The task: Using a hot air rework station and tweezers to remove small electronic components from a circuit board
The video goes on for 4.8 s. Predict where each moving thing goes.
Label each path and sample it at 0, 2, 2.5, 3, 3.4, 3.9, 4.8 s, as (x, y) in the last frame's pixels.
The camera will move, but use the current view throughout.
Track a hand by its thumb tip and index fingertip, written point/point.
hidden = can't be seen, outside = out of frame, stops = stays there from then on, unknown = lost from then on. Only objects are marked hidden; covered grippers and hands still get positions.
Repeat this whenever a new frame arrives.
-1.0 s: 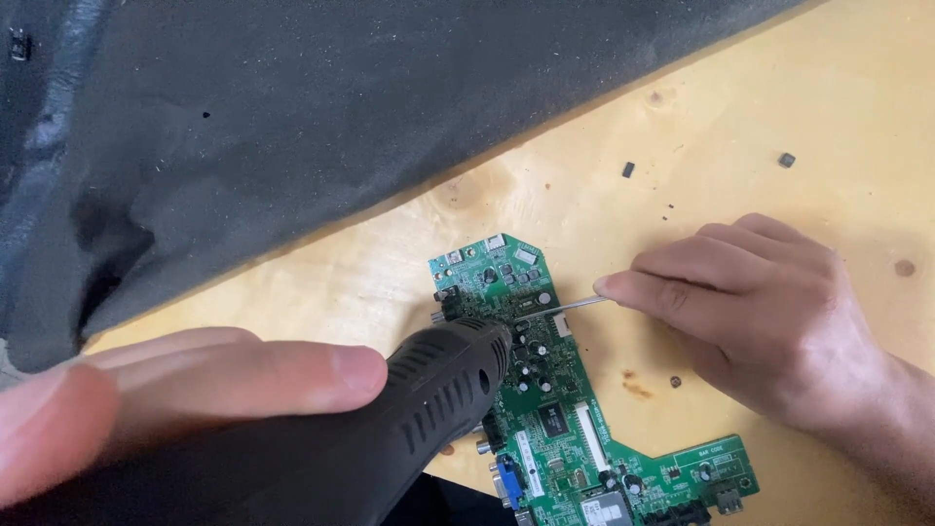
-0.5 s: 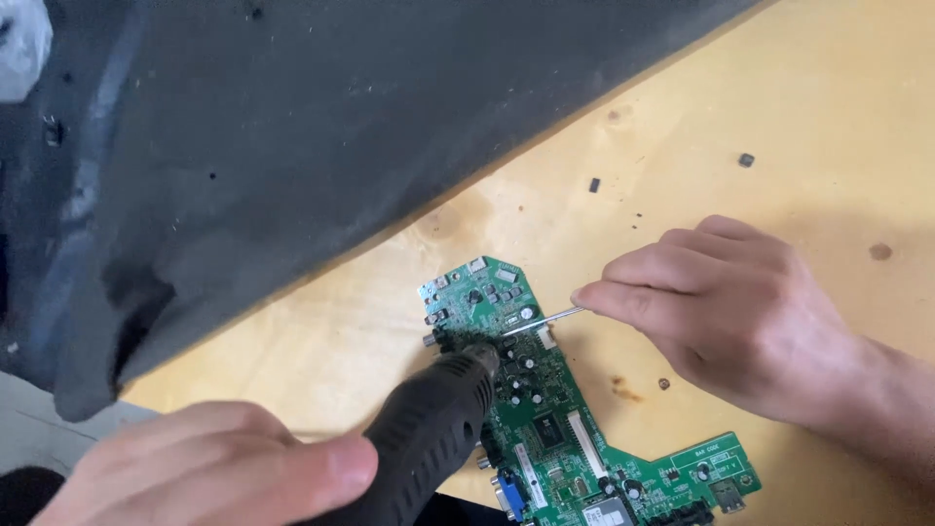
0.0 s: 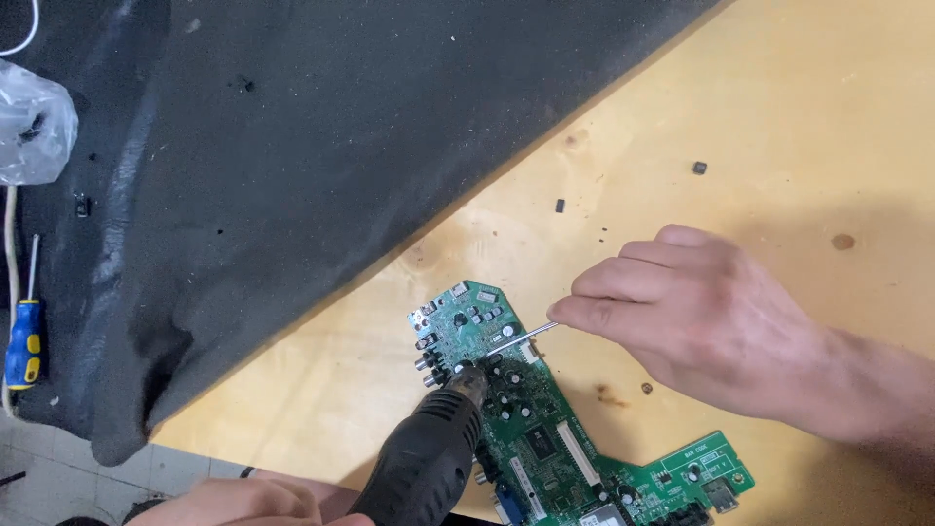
black hot air gun: (421, 468) (304, 487) (300, 477) outside (27, 260) (44, 266) (63, 276)
left hand: outside outside/(78, 492) (205, 384)/(320, 391) outside outside/(34, 232) outside/(55, 237) (9, 322)/(79, 236)
right hand: (617, 285)/(564, 311) (604, 281)/(560, 307) (604, 282)/(558, 309) (593, 300)/(550, 310) (576, 303)/(546, 305) (578, 304)/(546, 304) (586, 302)/(547, 298)

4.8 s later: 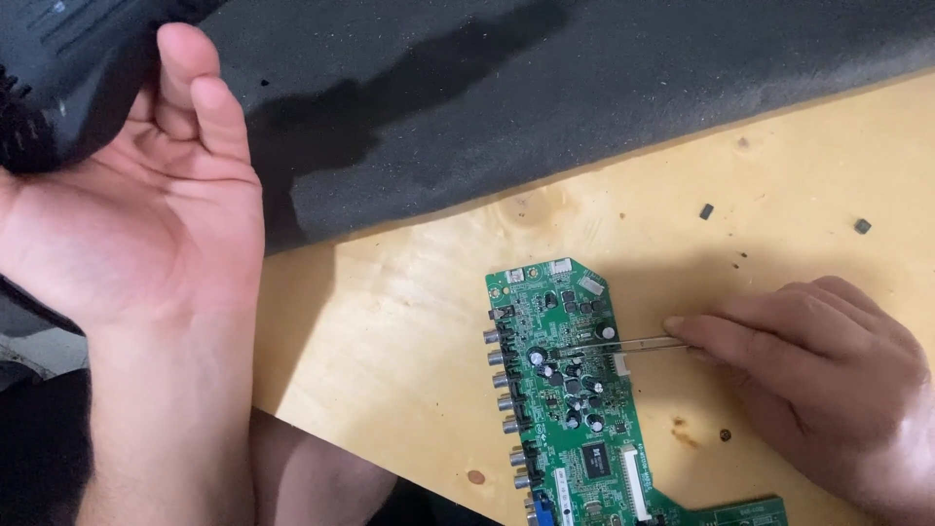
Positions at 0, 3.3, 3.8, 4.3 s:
black hot air gun: (70, 66) hidden (477, 511) (422, 492)
right hand: (731, 343)/(683, 323) (731, 348)/(693, 338) stops

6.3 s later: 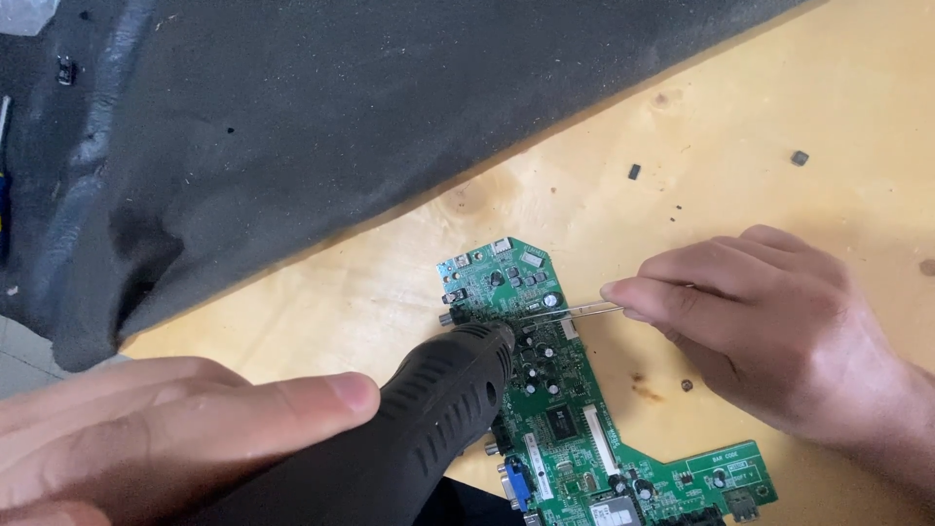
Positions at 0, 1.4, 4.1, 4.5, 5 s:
left hand: (91, 470)/(294, 360) (269, 523)/(372, 382) unknown
right hand: (654, 293)/(623, 299) (647, 296)/(622, 297) (655, 302)/(627, 300) (657, 307)/(628, 305) (671, 302)/(627, 307)

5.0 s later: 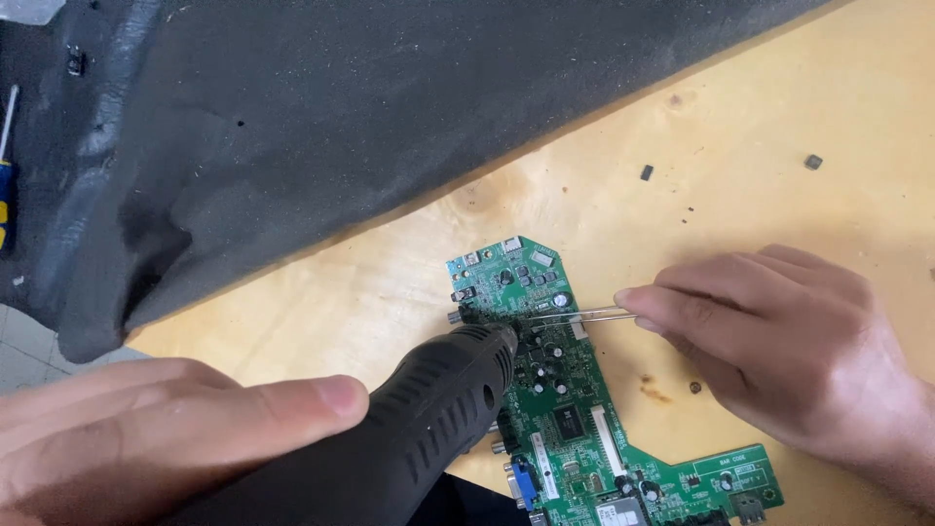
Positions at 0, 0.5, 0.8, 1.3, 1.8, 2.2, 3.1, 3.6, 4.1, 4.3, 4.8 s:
left hand: (381, 371)/(225, 489) (368, 436)/(324, 373) (379, 379)/(223, 471) (194, 477)/(264, 356) (379, 375)/(238, 474) (381, 370)/(251, 503) (260, 514)/(368, 371) (252, 522)/(365, 372) (235, 491)/(307, 372) (362, 383)/(253, 505) (304, 448)/(278, 395)
right hand: (680, 304)/(636, 309) (684, 313)/(638, 309) (685, 317)/(639, 310) (669, 327)/(637, 312) (674, 322)/(637, 312) (672, 313)/(634, 307) (681, 306)/(635, 308) (684, 306)/(636, 311) (680, 312)/(641, 311) (679, 310)/(638, 312) (673, 306)/(634, 308)

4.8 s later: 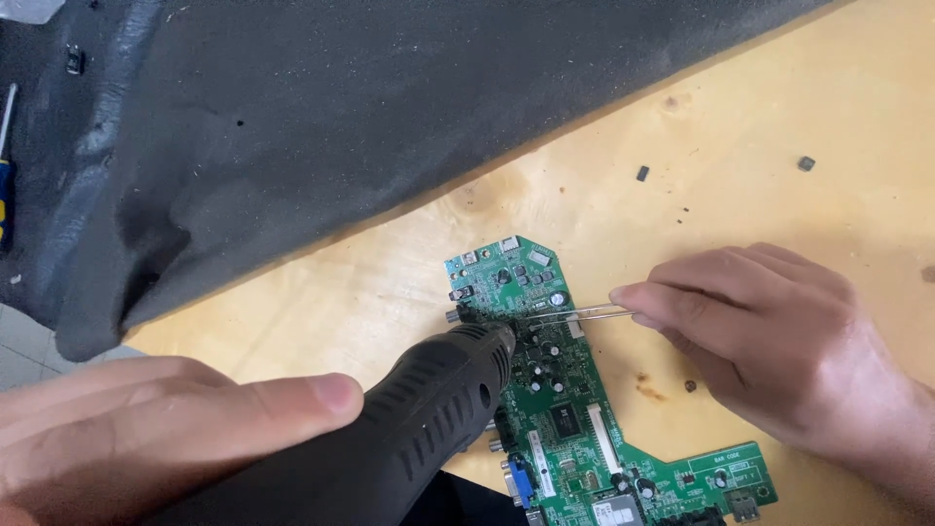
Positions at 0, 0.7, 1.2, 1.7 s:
left hand: (304, 443)/(278, 391) outside/(360, 369) (227, 522)/(354, 370) (229, 494)/(360, 369)

